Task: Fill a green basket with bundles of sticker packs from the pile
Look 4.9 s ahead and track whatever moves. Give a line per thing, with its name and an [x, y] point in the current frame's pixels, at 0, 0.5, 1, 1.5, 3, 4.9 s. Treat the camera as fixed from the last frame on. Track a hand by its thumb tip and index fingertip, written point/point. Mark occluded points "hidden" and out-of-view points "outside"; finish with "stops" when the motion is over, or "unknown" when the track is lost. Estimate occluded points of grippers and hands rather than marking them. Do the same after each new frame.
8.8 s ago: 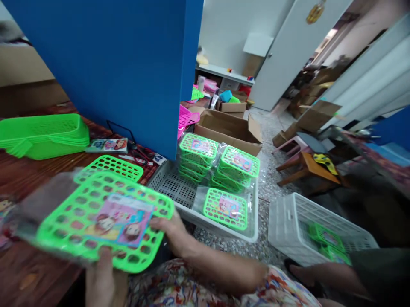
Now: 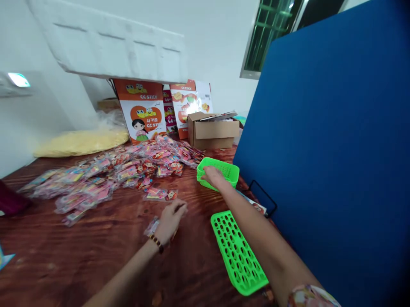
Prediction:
empty green basket with handles: [218, 171] [220, 175] [220, 174] [208, 174] [214, 173] [22, 257]
bundle of sticker packs: [153, 227] [153, 227] [153, 227] [153, 227] [153, 227] [135, 239]
left hand: [188, 207]/[188, 209] [197, 176]/[197, 174] [200, 176]/[198, 165] [196, 174]/[195, 172] [197, 168]/[194, 167] outside
right hand: [203, 175]/[203, 175] [202, 176]/[203, 178] [205, 175]/[205, 178] [227, 167]/[224, 170] [236, 177]/[237, 179] [136, 227]/[147, 222]

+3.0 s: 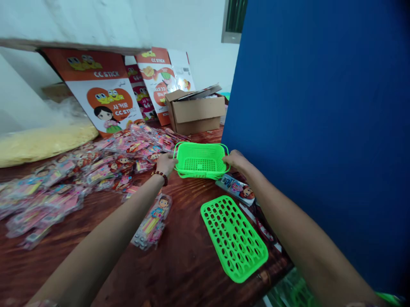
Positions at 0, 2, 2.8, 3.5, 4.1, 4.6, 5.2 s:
empty green basket with handles: [201, 159] outside stops
bundle of sticker packs: [152, 222] [129, 244] [137, 257] [156, 262] [150, 267] [147, 195] [152, 191]
pink sticker pack: [140, 195] [140, 195] [140, 195] [140, 195] [140, 195] [137, 203] [133, 214]
left hand: [180, 157]/[177, 157] outside [104, 306]/[113, 296] [106, 280]/[104, 286] [132, 294]/[128, 298] [132, 225]/[137, 215] [130, 232]/[135, 224]
right hand: [224, 161]/[225, 163] [112, 236]/[129, 226] [121, 258]/[127, 246] [143, 259]/[153, 252] [138, 267]/[148, 252] [140, 195]/[147, 188] [144, 192]/[148, 187]

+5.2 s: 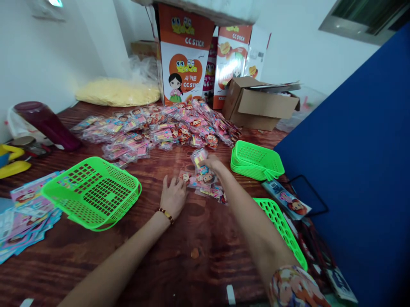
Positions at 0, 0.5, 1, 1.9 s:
bundle of sticker packs: [202, 166] [223, 203] [190, 206] [211, 195]
pink sticker pack: [190, 180] [193, 193] hidden hidden
left hand: [187, 193]/[189, 188] [187, 218]/[189, 203] [161, 227]/[168, 226] [175, 221]/[177, 210]
right hand: [199, 165]/[201, 162] [220, 197]/[219, 192] [184, 206]/[189, 201] [208, 200]/[211, 187]

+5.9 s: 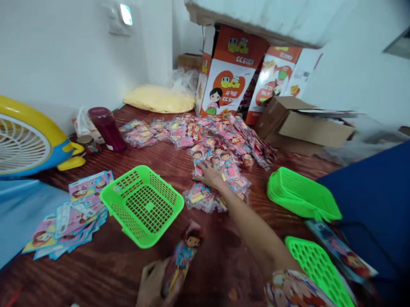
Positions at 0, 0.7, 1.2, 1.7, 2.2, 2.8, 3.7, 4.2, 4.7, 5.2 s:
bundle of sticker packs: [182, 260] [196, 295] outside outside [213, 304] [212, 300] [211, 294] [213, 299] [211, 301] [210, 306]
yellow sticker pack: hidden hidden [200, 196] [238, 256] [267, 222] [265, 253] [255, 234] [236, 216] [224, 182] [226, 191]
left hand: [177, 277]/[172, 260] outside/[188, 290] outside/[204, 300] outside/[208, 303] outside/[205, 299] outside/[204, 295] outside/[205, 293] outside/[208, 299] outside/[206, 298] outside/[204, 305]
right hand: [193, 176]/[197, 164] [220, 225]/[230, 210] [203, 199]/[207, 192] [246, 245]/[234, 245] [271, 234]/[265, 230] [274, 251]/[268, 242] [257, 235]/[246, 218] [245, 224]/[239, 214] [234, 192]/[227, 181] [228, 196]/[226, 184]

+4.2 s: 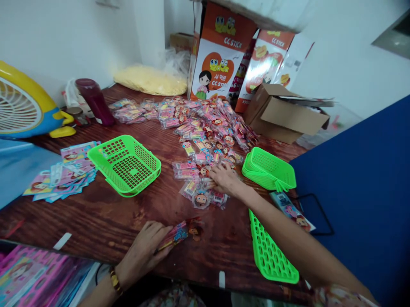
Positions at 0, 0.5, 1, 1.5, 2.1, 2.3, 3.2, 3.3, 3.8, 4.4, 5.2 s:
bundle of sticker packs: [178, 234] [178, 237] [176, 239] [172, 236] [173, 245] [180, 239] [174, 241] stops
yellow sticker pack: [208, 182] [202, 156] [201, 161] hidden hidden hidden hidden hidden hidden hidden hidden
yellow sticker pack: hidden hidden hidden hidden hidden hidden [207, 222] [207, 224] [230, 206] [209, 211] [206, 223]
left hand: [170, 246]/[174, 233] [167, 248]/[173, 234] [169, 248]/[171, 237] [167, 247]/[171, 237] [169, 246]/[177, 218] [166, 244]/[180, 223] [162, 247]/[173, 228] stops
right hand: [214, 188]/[212, 181] [210, 164]/[206, 156] [201, 165]/[202, 156] [173, 230]/[171, 219] [184, 254]/[177, 228] [195, 224]/[190, 210] [216, 217]/[208, 207] [215, 218]/[209, 213] [236, 202]/[232, 195] [211, 214]/[212, 210] [216, 222]/[211, 215]

